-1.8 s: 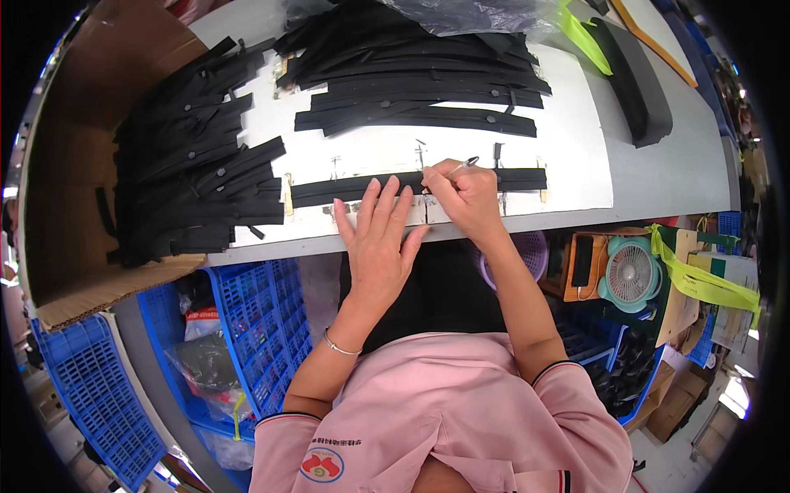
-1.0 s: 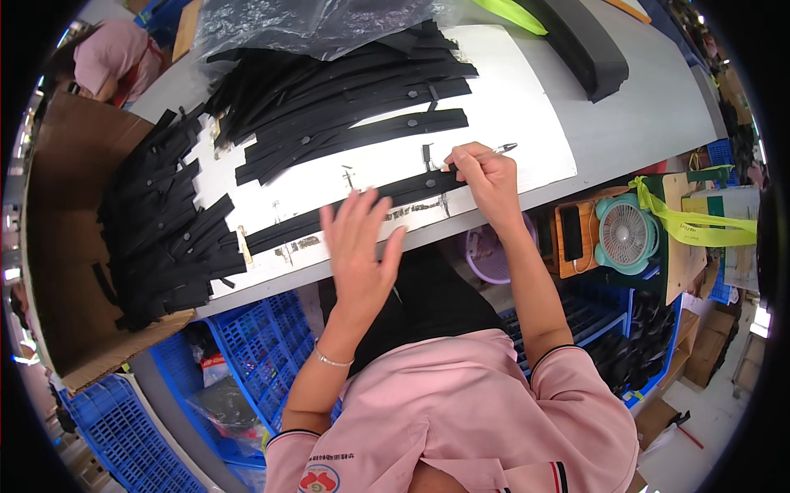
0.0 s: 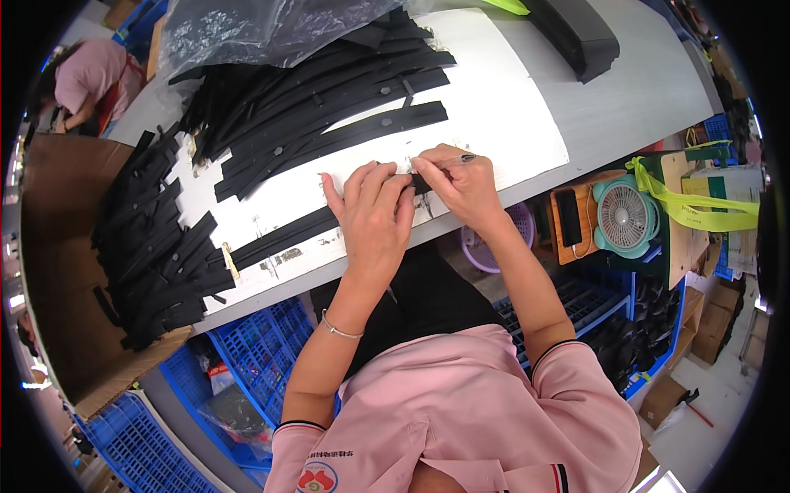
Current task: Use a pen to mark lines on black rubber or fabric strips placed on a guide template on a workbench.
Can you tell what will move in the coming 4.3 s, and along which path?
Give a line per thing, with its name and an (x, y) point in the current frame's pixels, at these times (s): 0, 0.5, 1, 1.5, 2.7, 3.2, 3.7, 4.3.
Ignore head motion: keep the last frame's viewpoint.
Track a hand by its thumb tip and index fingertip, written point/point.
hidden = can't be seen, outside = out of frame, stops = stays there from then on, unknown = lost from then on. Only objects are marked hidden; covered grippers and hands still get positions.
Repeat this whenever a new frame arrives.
silver marking pen: (447, 163) (454, 166) (486, 162) (485, 153) (486, 206) (494, 198) (306, 209) (304, 214)
black zipper strip: (336, 217) (336, 217) (338, 216) (320, 164) (326, 157) stops
left hand: (408, 194)/(407, 183) (410, 194)/(406, 184) (408, 223)/(395, 190) (318, 196)/(308, 162) (345, 250)/(306, 216) (313, 269)/(265, 243) stops
right hand: (421, 163)/(420, 165) (422, 173)/(426, 178) (456, 159)/(447, 173) (455, 146)/(445, 157) (464, 189)/(459, 162) (479, 178)/(470, 155) (285, 221)/(285, 218) (278, 227)/(281, 224)

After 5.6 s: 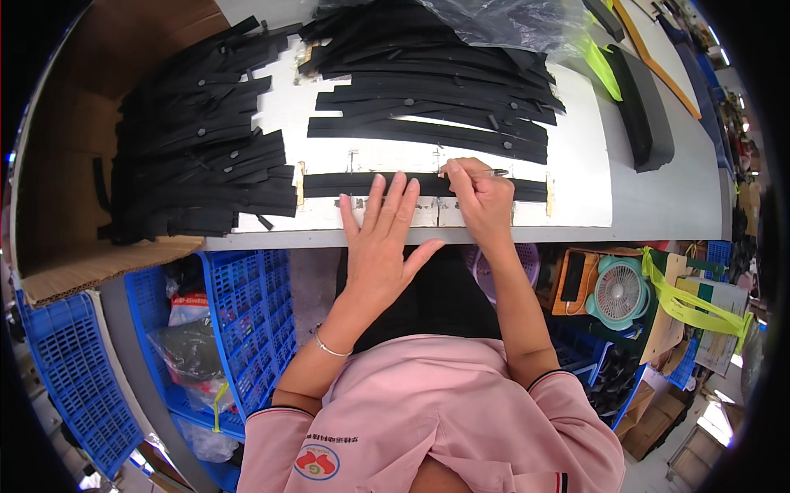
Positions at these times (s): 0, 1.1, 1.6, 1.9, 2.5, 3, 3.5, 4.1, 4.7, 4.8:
silver marking pen: (476, 173) (550, 179) (545, 183) (537, 183) (534, 188) (558, 197) (555, 189) (535, 180) (501, 229) (519, 227)
black zipper strip: (430, 185) (430, 185) (430, 185) (430, 185) (430, 185) (434, 175) (426, 143) stops
black zipper strip: hidden hidden hidden hidden hidden hidden hidden (233, 189) (390, 194) (412, 189)
left hand: (433, 244)/(409, 184) (425, 236)/(409, 189) (468, 214)/(470, 187) (492, 197)/(493, 185) (490, 196)/(495, 186) (485, 212)/(489, 177) (403, 190)/(417, 156) (300, 191)/(303, 173) (445, 210)/(448, 175) (424, 215)/(423, 178)
right hand: (452, 165)/(444, 170) (527, 170)/(511, 174) (524, 171)/(512, 176) (518, 172)/(508, 177) (512, 180)/(512, 200) (541, 182)/(526, 190) (538, 173)/(528, 160) (521, 165)/(523, 145) (481, 224)/(494, 196) (504, 219)/(518, 193)

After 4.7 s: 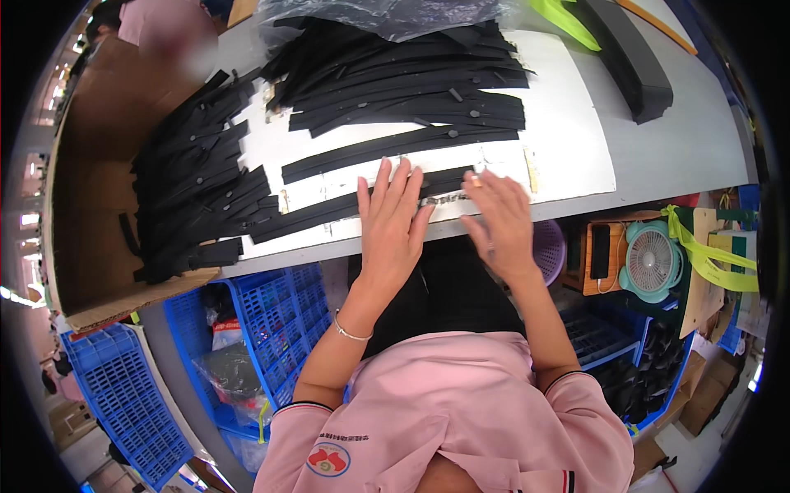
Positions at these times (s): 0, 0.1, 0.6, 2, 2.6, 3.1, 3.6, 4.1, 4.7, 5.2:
silver marking pen: (486, 216) (508, 210) (539, 205) (361, 187) (451, 157) (444, 163) (428, 170) (525, 151) (523, 152) (511, 154)
black zipper strip: (358, 205) (381, 195) (399, 185) stops
left hand: (426, 208)/(419, 173) (407, 216)/(397, 181) (348, 230)/(319, 200) unknown
right hand: (467, 215)/(471, 184) (492, 205)/(497, 176) (526, 190)/(528, 168) (337, 200)/(347, 203) (423, 160)/(423, 167) (415, 164)/(418, 171) (415, 176)/(413, 179) (503, 148)/(493, 156) (499, 151)/(491, 158) (487, 153)/(486, 160)

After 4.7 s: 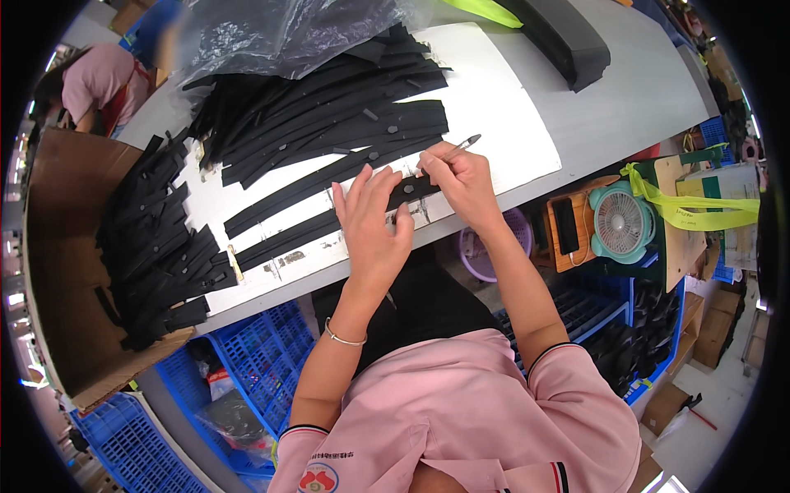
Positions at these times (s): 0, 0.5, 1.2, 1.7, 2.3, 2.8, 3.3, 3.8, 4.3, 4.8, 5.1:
silver marking pen: (452, 154) (440, 159) (443, 167) (457, 166) (468, 159) (461, 154) (450, 165) (437, 191) (445, 192) (453, 206) (445, 217)
black zipper strip: (328, 175) (328, 175) (328, 175) (328, 175) (306, 158) (323, 165) stops
black zipper strip: (336, 219) (336, 219) (336, 219) (331, 221) (309, 179) (315, 197) (326, 194) stops
black zipper strip: hidden hidden hidden hidden (160, 327) (178, 295) (229, 286) (301, 253) (313, 263) (325, 240) (309, 237)
left hand: (408, 206)/(399, 175) (408, 198)/(402, 185) (408, 200)/(402, 186) (397, 208)/(388, 176) (365, 158)/(349, 123) (212, 287)/(209, 272) (277, 227)/(276, 217) (370, 200)/(372, 183) (376, 218)/(370, 212) (356, 232)/(352, 218) (376, 198)/(377, 173)
right hand: (427, 159)/(421, 167) (414, 164)/(416, 171) (419, 178)/(422, 186) (428, 177)/(428, 184) (440, 161)/(436, 169) (427, 154)/(418, 147) (423, 155)/(415, 145) (412, 199)/(404, 181) (415, 196)/(409, 192) (424, 208)/(423, 197) (429, 203)/(428, 186)

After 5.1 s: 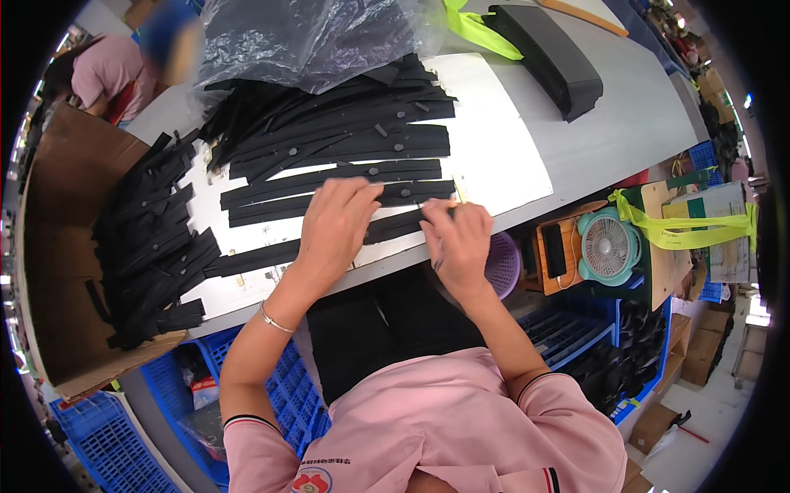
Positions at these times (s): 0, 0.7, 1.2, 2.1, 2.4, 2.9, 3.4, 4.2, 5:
silver marking pen: (444, 237) (430, 252) (464, 215) (477, 202) (477, 218) (315, 225) (308, 229) (322, 237) (381, 203)
black zipper strip: (323, 244) (330, 235) (333, 229) (340, 234) stops
clear plastic bag: (315, 43) (318, 13) (307, 75) stops
left hand: (380, 215)/(383, 192) (339, 114)/(329, 76) (366, 262)/(345, 216) (321, 271)/(275, 244) (327, 275)/(280, 247) (319, 282)/(272, 254) unknown
right hand: (430, 223)/(430, 206) (420, 245)/(416, 228) (444, 224)/(442, 204) (465, 202)/(461, 184) (463, 203)/(459, 180) (288, 233)/(285, 232) (283, 238)/(288, 235) (293, 254)/(295, 259) (351, 208)/(356, 215)

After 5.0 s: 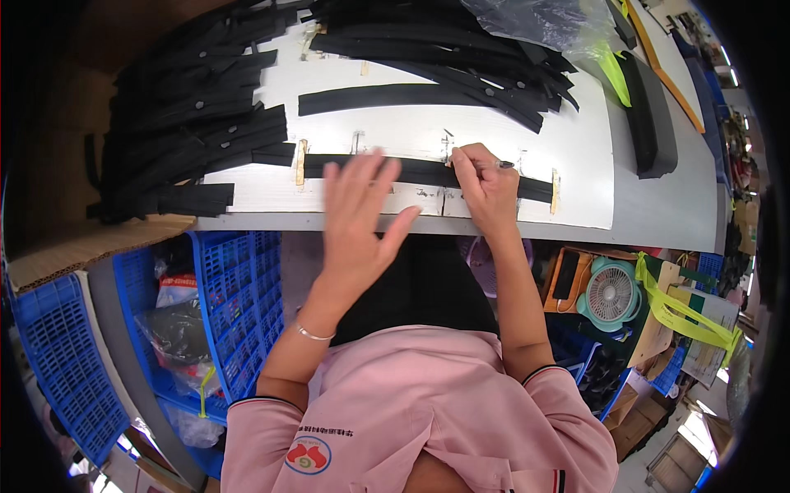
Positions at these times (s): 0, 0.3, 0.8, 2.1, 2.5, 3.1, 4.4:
silver marking pen: (486, 164) (482, 168) (476, 177) (540, 183) (540, 185) (569, 193) (529, 181)
black zipper strip: (438, 174) (438, 174) (438, 174) (438, 174) (438, 174) (449, 120) (447, 100)
left hand: (407, 207)/(393, 165) (434, 184)/(432, 174) (431, 183)/(430, 177) (501, 190)/(504, 182) (499, 189)/(504, 181) (486, 148)/(509, 126) (399, 169)/(407, 156)
right hand: (454, 154)/(454, 163) (453, 152)/(452, 161) (448, 168)/(448, 179) (521, 169)/(516, 177) (519, 176)/(512, 186) (550, 177)/(537, 181) (519, 163)/(524, 142)

